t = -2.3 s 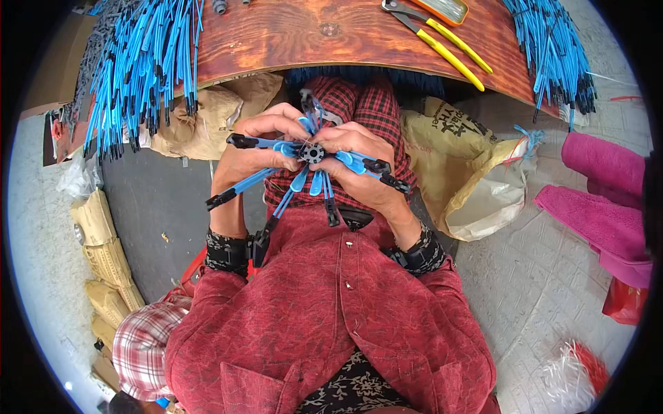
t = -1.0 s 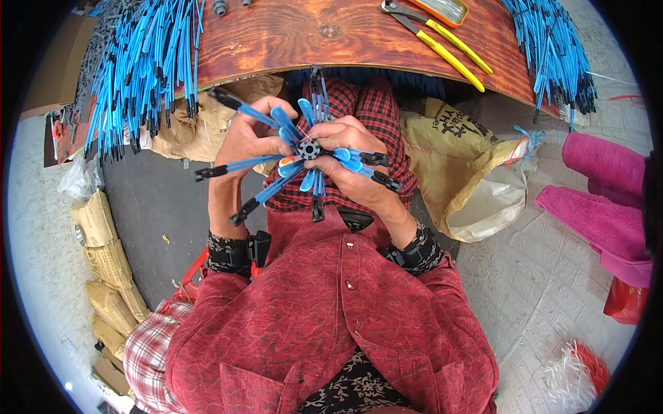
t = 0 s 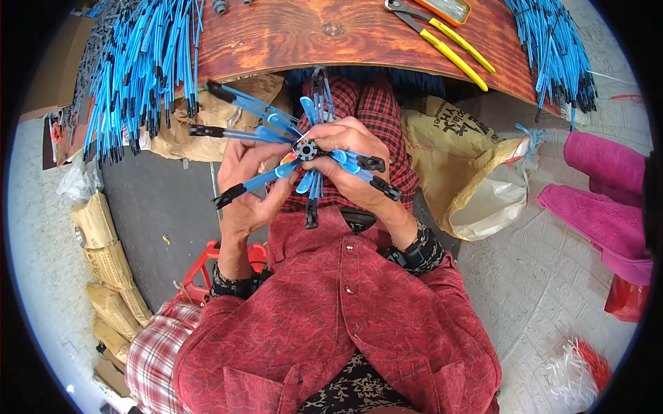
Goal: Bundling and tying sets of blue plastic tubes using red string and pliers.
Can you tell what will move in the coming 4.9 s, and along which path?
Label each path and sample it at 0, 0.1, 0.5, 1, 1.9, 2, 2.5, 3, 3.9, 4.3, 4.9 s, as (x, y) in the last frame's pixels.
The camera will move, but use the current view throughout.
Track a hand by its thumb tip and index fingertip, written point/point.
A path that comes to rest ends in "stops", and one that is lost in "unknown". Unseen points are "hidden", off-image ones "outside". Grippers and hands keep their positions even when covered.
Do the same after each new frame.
blue umbrella rib assembly with gray hub: (306, 150) (305, 150) (308, 149) (302, 154) (303, 145) (305, 144) (304, 145) (306, 145) (291, 126) (297, 132) (306, 138)
left hand: (291, 172)/(288, 149) (290, 170)/(286, 143) (295, 166)/(295, 142) (301, 169)/(295, 142) (303, 162)/(296, 128) (302, 165)/(299, 129) (301, 164)/(295, 133) (299, 161)/(292, 139) (300, 136)/(298, 113) (309, 140)/(307, 122) (317, 148)/(321, 131)
right hand: (309, 166)/(322, 145) (309, 165)/(322, 146) (324, 162)/(322, 143) (309, 164)/(314, 149) (315, 161)/(317, 139) (316, 159)/(319, 137) (314, 160)/(319, 138) (315, 160)/(320, 140) (299, 191)/(306, 132) (360, 179)/(320, 135) (329, 147)/(324, 114)

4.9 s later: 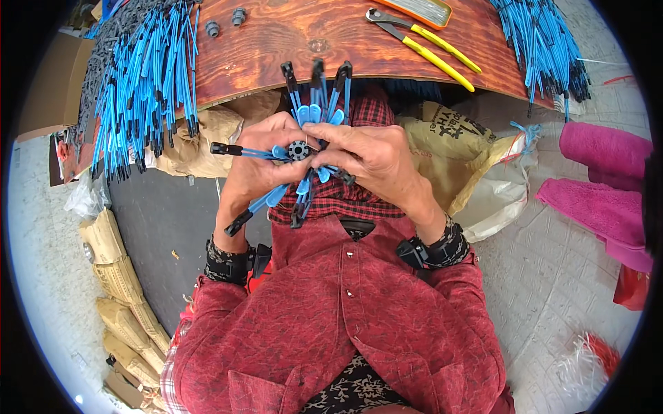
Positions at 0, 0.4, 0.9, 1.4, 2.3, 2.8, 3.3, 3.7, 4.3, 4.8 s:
left hand: (310, 160)/(313, 144) (312, 165)/(313, 147) (307, 159)/(310, 142) (317, 163)/(318, 147) (300, 168)/(310, 127) (242, 136)/(223, 112) (258, 163)/(269, 152) (240, 181)/(267, 159) (297, 165)/(284, 129) (318, 161)/(308, 140)
right hand: (320, 158)/(313, 128) (318, 149)/(329, 140) (324, 150)/(321, 144) (325, 145)/(334, 149) (321, 148)/(324, 145) (316, 129)/(321, 127) (312, 125)/(318, 123) (314, 116)/(319, 117) (307, 153)/(315, 153) (319, 151)/(328, 151)

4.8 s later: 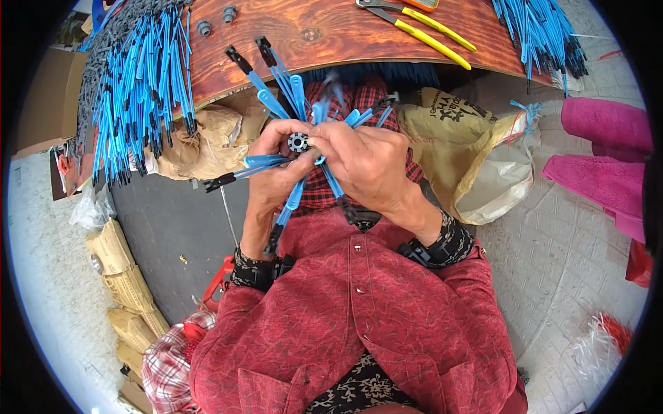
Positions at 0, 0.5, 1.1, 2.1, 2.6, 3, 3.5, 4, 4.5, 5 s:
blue umbrella rib assembly with gray hub: (298, 143) (298, 143) (295, 134) (308, 142) (314, 146) (312, 148) (315, 153) (326, 150) (330, 141) (329, 143)
yellow-handled pliers: (409, 23) (409, 23) (409, 23) (410, 22) (426, 138) (401, 165) (399, 167) (403, 151) (410, 142) (412, 152)
left hand: (318, 149)/(306, 128) (319, 146)/(310, 133) (315, 135)/(305, 122) (327, 148)/(323, 137) (331, 153)/(325, 139) (331, 154)/(326, 140) (336, 163)/(333, 149) (334, 162)/(333, 146) (346, 155)/(345, 129) (346, 160)/(350, 122)
right hand: (318, 136)/(327, 135) (322, 139)/(326, 135) (323, 125)/(324, 122) (434, 59)/(440, 36) (419, 179)/(431, 183) (413, 189)/(409, 172) (416, 189)/(405, 174) (443, 160)/(429, 136) (455, 153)/(445, 123) (453, 167)/(455, 151)

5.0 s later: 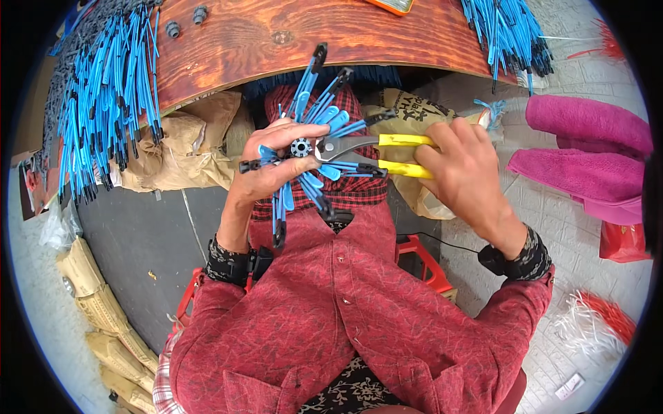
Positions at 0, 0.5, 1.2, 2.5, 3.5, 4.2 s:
blue umbrella rib assembly with gray hub: (301, 148) (289, 146) (264, 144) (250, 100) (237, 100) (246, 106)
yellow-handled pliers: (385, 154) (367, 172) (414, 157) (396, 157) (434, 114) (410, 30)
left hand: (319, 164)/(323, 126) (303, 167)/(312, 135) (237, 132)/(244, 125) (265, 91)/(263, 74) (255, 90)/(257, 73) (264, 114)/(260, 93)
right hand: (424, 167)/(427, 152) (391, 207)/(395, 167) (432, 175)/(435, 157) (421, 176)/(411, 165) (440, 141)/(438, 128) (347, 49)/(338, 31)

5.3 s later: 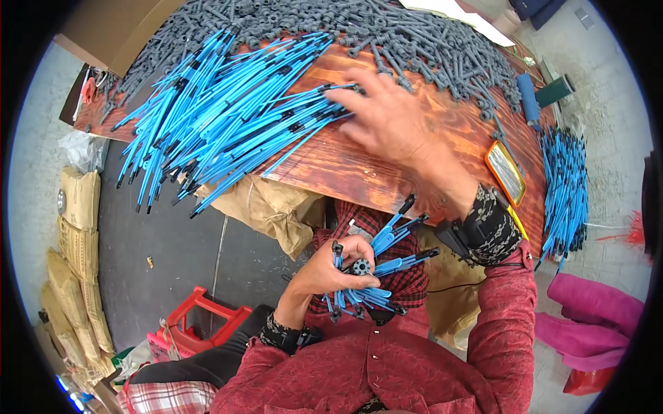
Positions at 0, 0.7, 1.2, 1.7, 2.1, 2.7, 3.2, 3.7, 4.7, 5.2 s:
blue umbrella rib assembly with gray hub: (362, 269) (346, 273) (341, 278) (340, 269) (376, 291) (418, 304) (420, 304) (418, 299) (413, 290) (413, 293)
yellow-handled pliers: (516, 221) (516, 221) (516, 221) (516, 221) (516, 221) (516, 221) (516, 221) (516, 221) (507, 215) (458, 313)
pile of blue ribs with black tips: (223, 109) (217, 121) (223, 123) (237, 147) (368, 185) stops
left hand: (377, 285)/(371, 266) (364, 288)/(356, 272) (361, 291)/(350, 276) (362, 283)/(349, 263) (394, 301)/(384, 283) (426, 311)/(424, 295) (421, 318)/(421, 294) (421, 312)/(424, 289) (419, 305)/(419, 285) (421, 308)/(428, 284)
right hand: (350, 122)/(334, 94) (276, 57)/(254, 52) (244, 91)/(228, 93) (271, 74)/(246, 62) (465, 229)/(452, 213) (450, 313)/(440, 310) (436, 312)/(437, 306) (433, 303)/(433, 300) (506, 227)/(516, 226) (456, 330)/(458, 323)

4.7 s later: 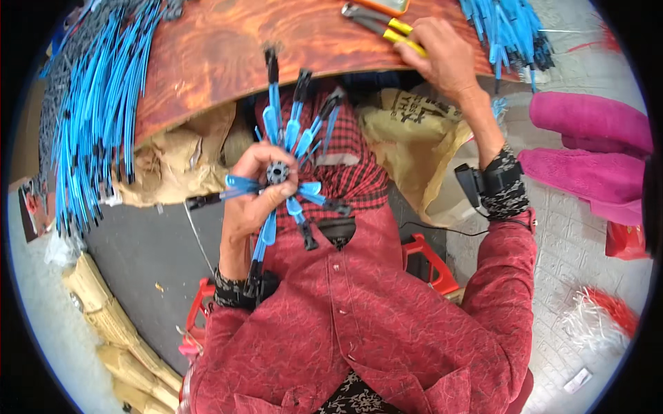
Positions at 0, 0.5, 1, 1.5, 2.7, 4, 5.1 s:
blue umbrella rib assembly with gray hub: (278, 173) (286, 177) (280, 182) (282, 185) (278, 175) (277, 183) (283, 190)
yellow-handled pliers: (396, 32) (382, 179) (370, 172) (367, 169) (367, 178) (361, 192) (368, 205)
left hand: (296, 188)/(288, 163) (309, 192)/(304, 157) (304, 193)/(302, 162) (307, 200)/(302, 160) (301, 194)/(295, 157) (301, 203)/(294, 168) (305, 218)/(302, 174)
right hand: (404, 46)/(419, 40) (391, 204)/(398, 192) (387, 184)/(371, 169) (386, 177)/(373, 161) (392, 189)/(394, 151) (390, 227)/(381, 171) (393, 216)/(381, 238)

